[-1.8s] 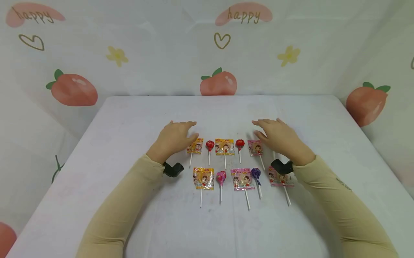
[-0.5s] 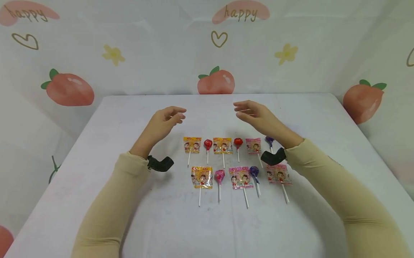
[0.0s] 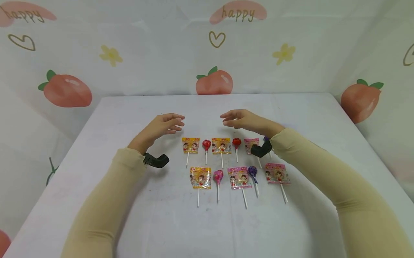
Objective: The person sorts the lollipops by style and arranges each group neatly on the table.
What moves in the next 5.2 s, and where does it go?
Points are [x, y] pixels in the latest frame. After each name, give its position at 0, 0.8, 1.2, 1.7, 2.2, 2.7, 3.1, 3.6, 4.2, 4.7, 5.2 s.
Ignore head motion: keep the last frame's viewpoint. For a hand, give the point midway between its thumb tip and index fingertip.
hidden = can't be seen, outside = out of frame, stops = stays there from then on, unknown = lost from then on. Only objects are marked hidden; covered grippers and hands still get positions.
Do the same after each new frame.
flat lollipop in orange wrapper: [190, 147] [190, 147] [190, 147] [190, 147] [191, 145] [189, 141] [183, 120] [189, 105] [191, 117] [192, 120] [192, 121]
left hand: [180, 119] [186, 133] [190, 141] [189, 144] [189, 144] [189, 138] [183, 115] [187, 99] [188, 111] [186, 114] [187, 116]
right hand: [221, 121] [215, 141] stops

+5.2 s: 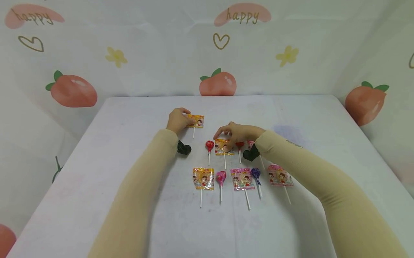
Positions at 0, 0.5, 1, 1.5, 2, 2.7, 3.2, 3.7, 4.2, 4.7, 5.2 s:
flat lollipop in orange wrapper: [224, 148] [224, 148] [224, 148] [224, 148] [224, 148] [224, 147] [224, 145] [224, 142] [224, 138] [223, 127] [221, 115]
right hand: [218, 145] [218, 145] [217, 144] [217, 146] [218, 147] [218, 144] [219, 141] [218, 138] [217, 133] [217, 122] [217, 109]

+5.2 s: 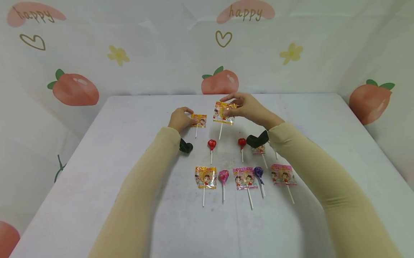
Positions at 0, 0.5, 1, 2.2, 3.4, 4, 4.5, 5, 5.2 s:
flat lollipop in orange wrapper: [224, 114] [224, 108] [218, 109] [215, 119] stops
right hand: [220, 108] [219, 102] [215, 103] [216, 113] [216, 116] stops

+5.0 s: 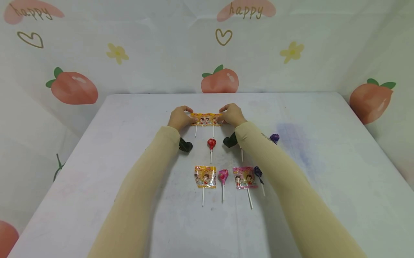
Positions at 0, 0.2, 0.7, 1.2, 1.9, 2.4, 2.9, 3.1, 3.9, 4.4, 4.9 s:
right hand: [216, 116] [216, 115] [212, 106] [204, 121] [201, 167] [201, 173] [201, 174] [201, 175] [204, 175] [205, 174] [203, 169]

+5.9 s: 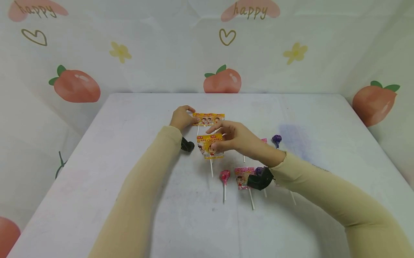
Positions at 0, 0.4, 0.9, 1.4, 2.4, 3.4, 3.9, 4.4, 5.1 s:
flat lollipop in orange wrapper: [210, 148] [220, 119] [230, 99] [233, 95] [234, 119] stops
right hand: [207, 140] [220, 111] [231, 90] [236, 87] [235, 112] [234, 114] stops

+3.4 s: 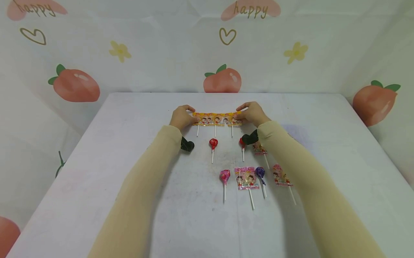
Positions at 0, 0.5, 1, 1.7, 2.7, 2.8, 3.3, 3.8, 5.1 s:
right hand: [234, 114] [234, 114] [235, 115] [235, 116] [235, 113] [235, 110] [241, 90] [242, 121] [241, 176]

